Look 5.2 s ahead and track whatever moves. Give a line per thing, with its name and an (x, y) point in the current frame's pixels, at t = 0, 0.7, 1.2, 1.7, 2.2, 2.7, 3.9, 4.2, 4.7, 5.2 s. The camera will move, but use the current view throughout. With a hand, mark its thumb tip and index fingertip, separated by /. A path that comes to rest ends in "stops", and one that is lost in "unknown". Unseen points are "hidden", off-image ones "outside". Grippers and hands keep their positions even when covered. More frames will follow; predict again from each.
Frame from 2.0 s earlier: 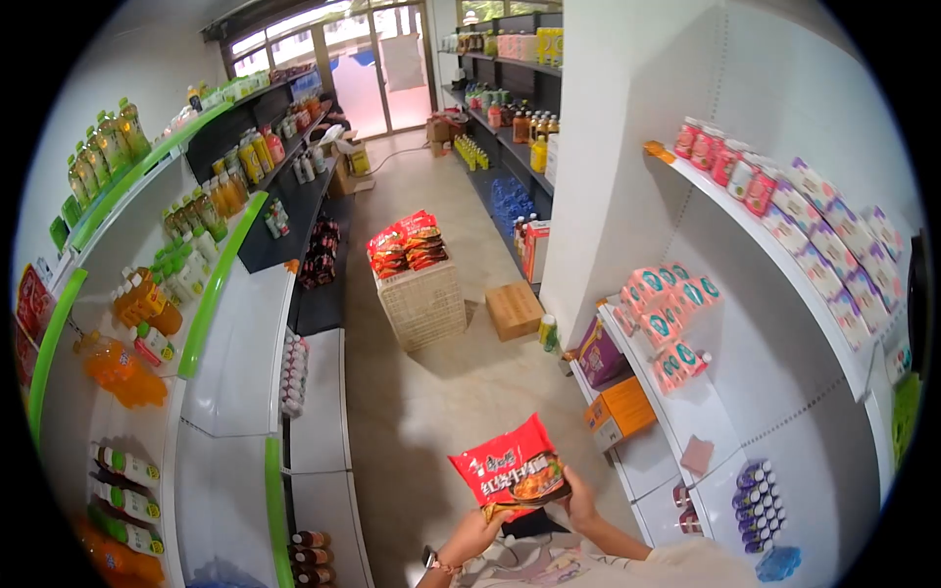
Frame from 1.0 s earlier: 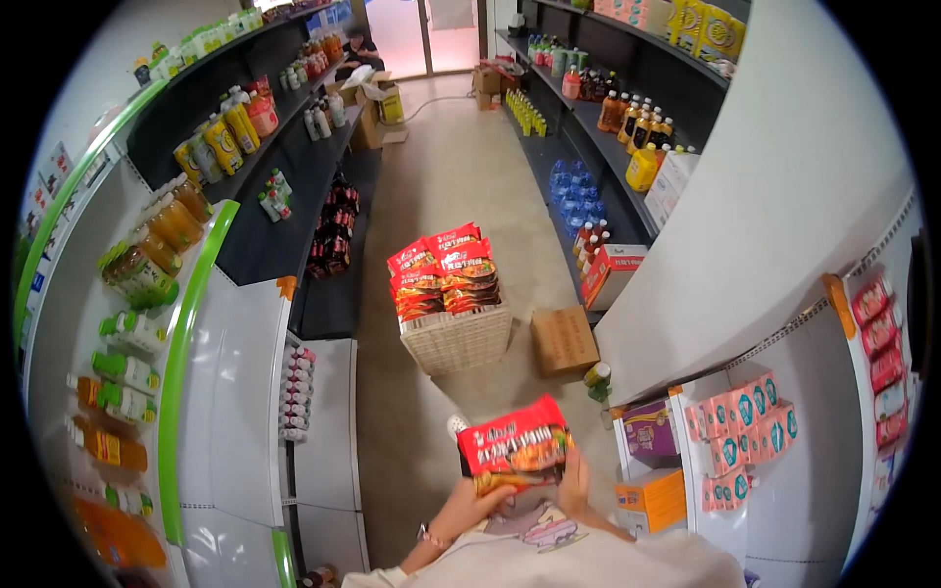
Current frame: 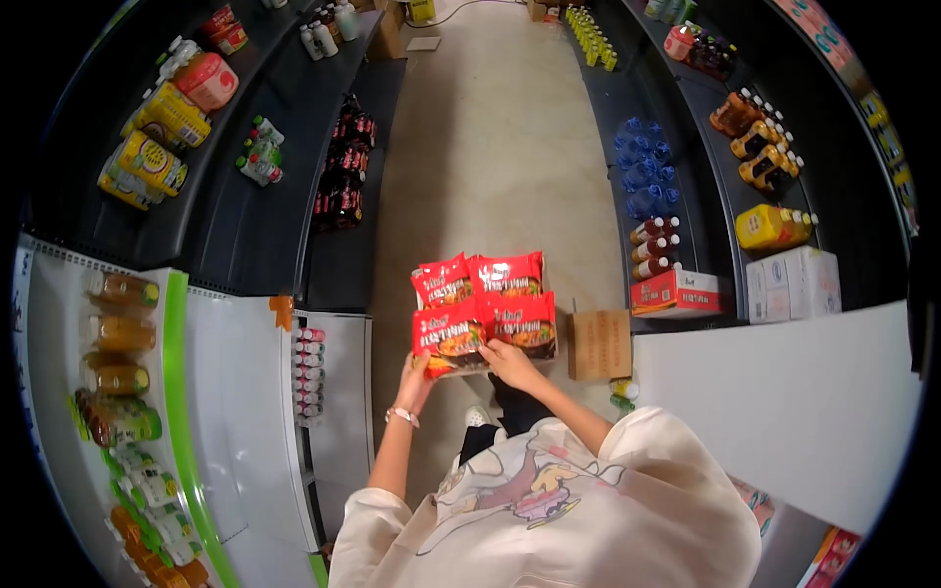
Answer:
red instant noodle packet: (450, 338) (451, 287) (447, 282) (447, 282) hidden hidden hidden hidden hidden hidden
left hand: (424, 351)/(428, 345) (436, 287)/(423, 284) (451, 442)/(451, 441) (540, 566)/(546, 562) (554, 581)/(562, 571) outside outside outside outside outside
right hand: (482, 349)/(488, 355) (504, 277)/(507, 258) (447, 383)/(443, 380) (502, 488)/(489, 482) (457, 556)/(455, 538) outside outside outside outside outside

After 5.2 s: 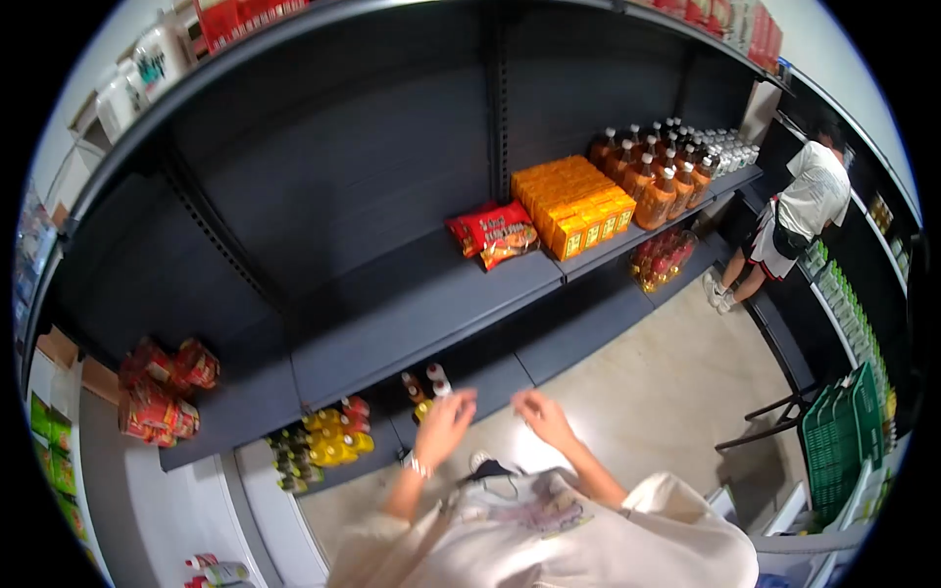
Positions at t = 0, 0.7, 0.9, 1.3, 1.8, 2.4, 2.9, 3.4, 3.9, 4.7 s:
red instant noodle packet: (497, 232) (497, 231) (485, 237) (462, 253) (405, 417) outside outside outside outside hidden
left hand: (474, 407)/(472, 395) (463, 257)/(465, 248) (457, 254)/(460, 246) (439, 289)/(439, 279) (403, 451)/(395, 453) outside outside outside outside unknown
right hand: (520, 406)/(518, 400) (511, 234)/(520, 211) (496, 237)/(502, 215) (479, 248)/(478, 231) (396, 393)/(384, 382) outside/(340, 586) outside outside unknown

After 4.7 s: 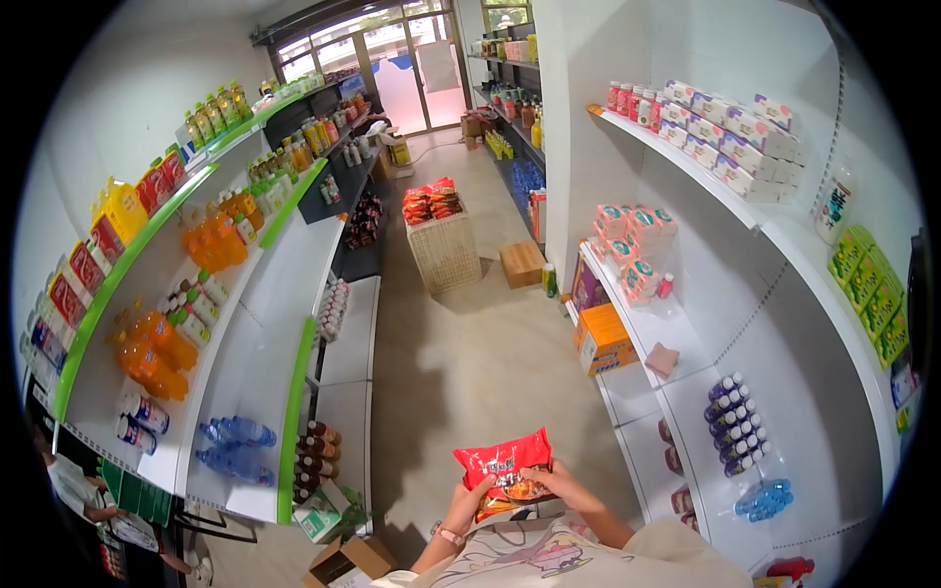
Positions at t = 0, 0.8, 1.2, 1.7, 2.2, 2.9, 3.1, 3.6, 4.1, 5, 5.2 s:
red instant noodle packet: (504, 470) (438, 286) (431, 258) (423, 193) (433, 193) (406, 163) (408, 171) (408, 175) (407, 176) hidden hidden
left hand: (492, 478)/(492, 476) (434, 306)/(439, 310) (426, 271)/(432, 278) (420, 207)/(424, 212) (427, 207)/(430, 210) (402, 177)/(401, 179) (403, 182)/(403, 184) (404, 186)/(401, 189) (442, 258)/(442, 264) (529, 305)/(533, 308) (529, 322)/(530, 324)
right hand: (524, 471)/(521, 468) (457, 291)/(456, 301) (453, 265)/(457, 270) (439, 202)/(440, 207) (447, 203)/(450, 207) (419, 167)/(421, 169) (421, 174)/(421, 177) (437, 179)/(437, 182) (434, 181)/(426, 183) (432, 256)/(434, 261) (437, 276)/(441, 283)

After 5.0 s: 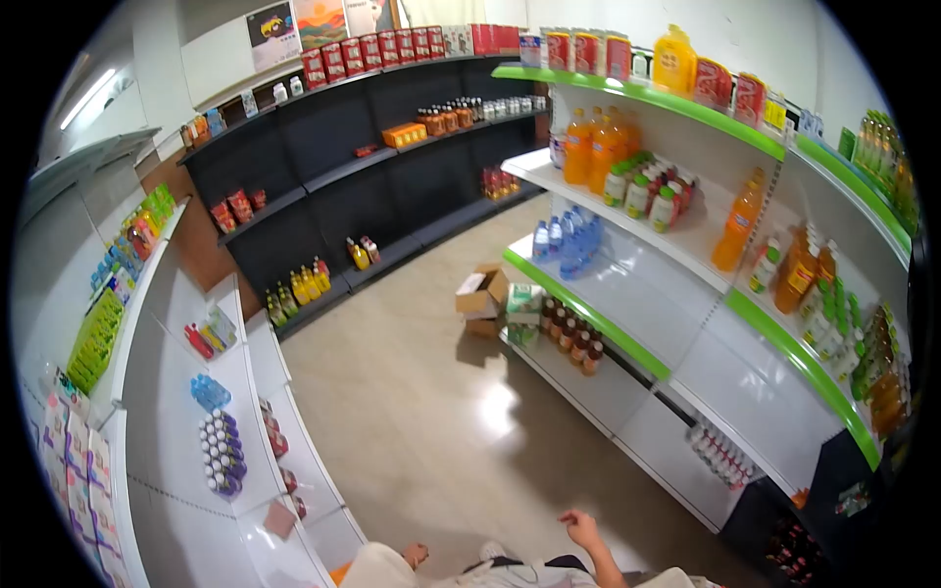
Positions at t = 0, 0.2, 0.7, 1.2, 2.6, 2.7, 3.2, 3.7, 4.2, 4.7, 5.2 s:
red instant noodle packet: (365, 150) (365, 150) (365, 150) (365, 150) (365, 150) (365, 150) (365, 150) (365, 150) (364, 151) (349, 164) (337, 168)
left hand: (424, 548)/(423, 551) (417, 528)/(418, 531) (411, 473)/(412, 479) (399, 394)/(401, 399) (365, 256)/(366, 259) (366, 256)/(368, 259) (333, 190)/(333, 190) (357, 152)/(357, 153) (363, 148)/(359, 150) (352, 157)/(348, 162) (343, 160)/(336, 160)
right hand: (572, 524)/(561, 518) (556, 517)/(545, 513) (531, 400)/(530, 401) (476, 361)/(479, 364) (427, 252)/(429, 255) (422, 247)/(425, 250) (410, 196)/(414, 199) (379, 146)/(378, 146) (372, 149)/(373, 150) (353, 156)/(347, 160) (335, 165)/(330, 163)

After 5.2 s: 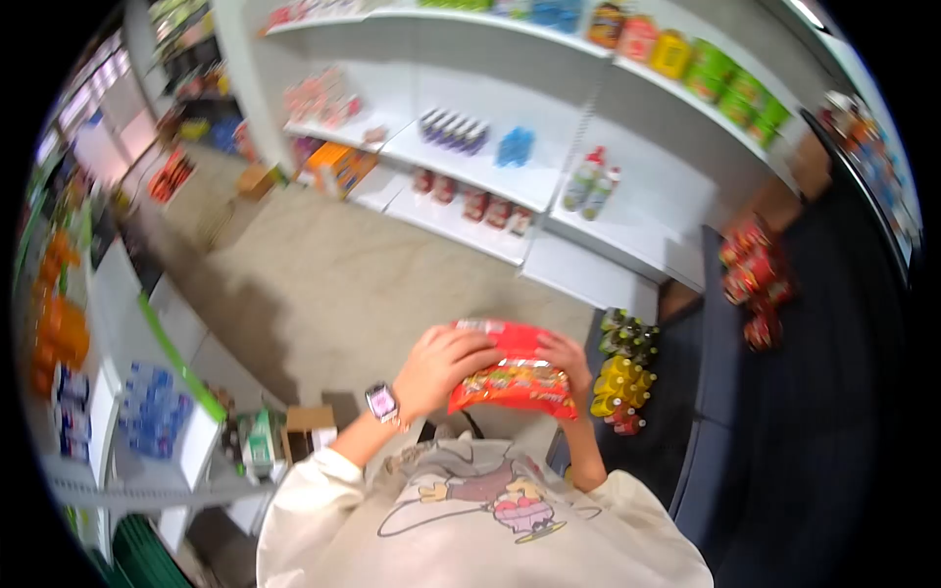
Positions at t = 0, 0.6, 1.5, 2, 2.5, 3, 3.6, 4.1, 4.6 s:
red instant noodle packet: (510, 369) (395, 213) (243, 187) (216, 187) (181, 147) (189, 151) (167, 136) (157, 154) (155, 176)
left hand: (477, 370)/(497, 349) (367, 206)/(377, 187) (235, 179)/(233, 184) (209, 181)/(208, 183) (178, 143)/(176, 144) (183, 144)/(182, 148) (162, 133)/(162, 136) (152, 153)/(152, 156) (148, 176)/(148, 179)
right hand: (533, 374)/(542, 351) (403, 213)/(412, 192) (246, 176)/(248, 176) (218, 176)/(221, 178) (184, 138)/(185, 141) (188, 142)/(191, 146) (166, 130)/(168, 132) (156, 143)/(159, 147) (175, 150)/(179, 148)

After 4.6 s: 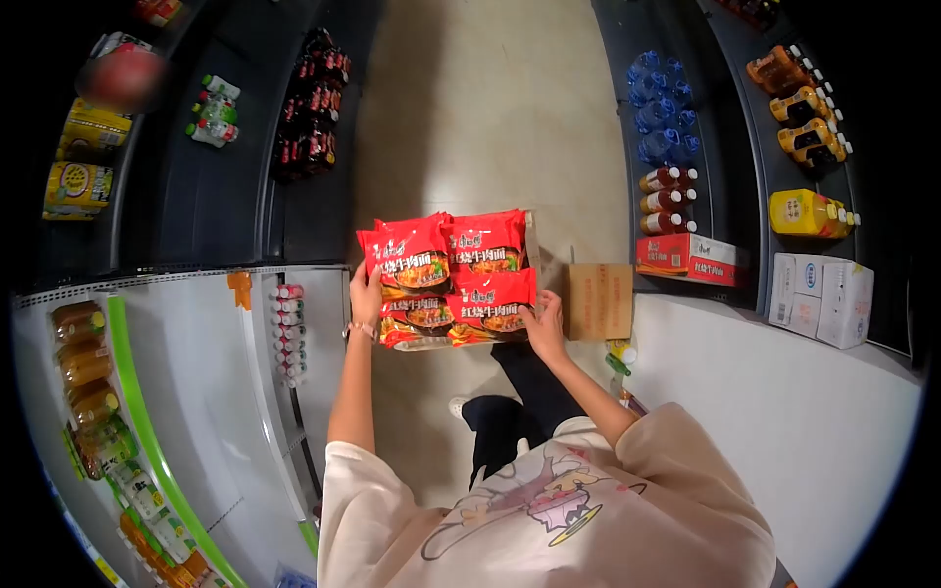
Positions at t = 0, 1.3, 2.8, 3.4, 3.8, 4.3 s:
red instant noodle packet: (407, 257) outside outside outside stops
left hand: (377, 267)/(374, 259) outside/(403, 587) outside outside outside outside
right hand: (522, 307)/(542, 291) (357, 581)/(370, 580) outside outside outside outside

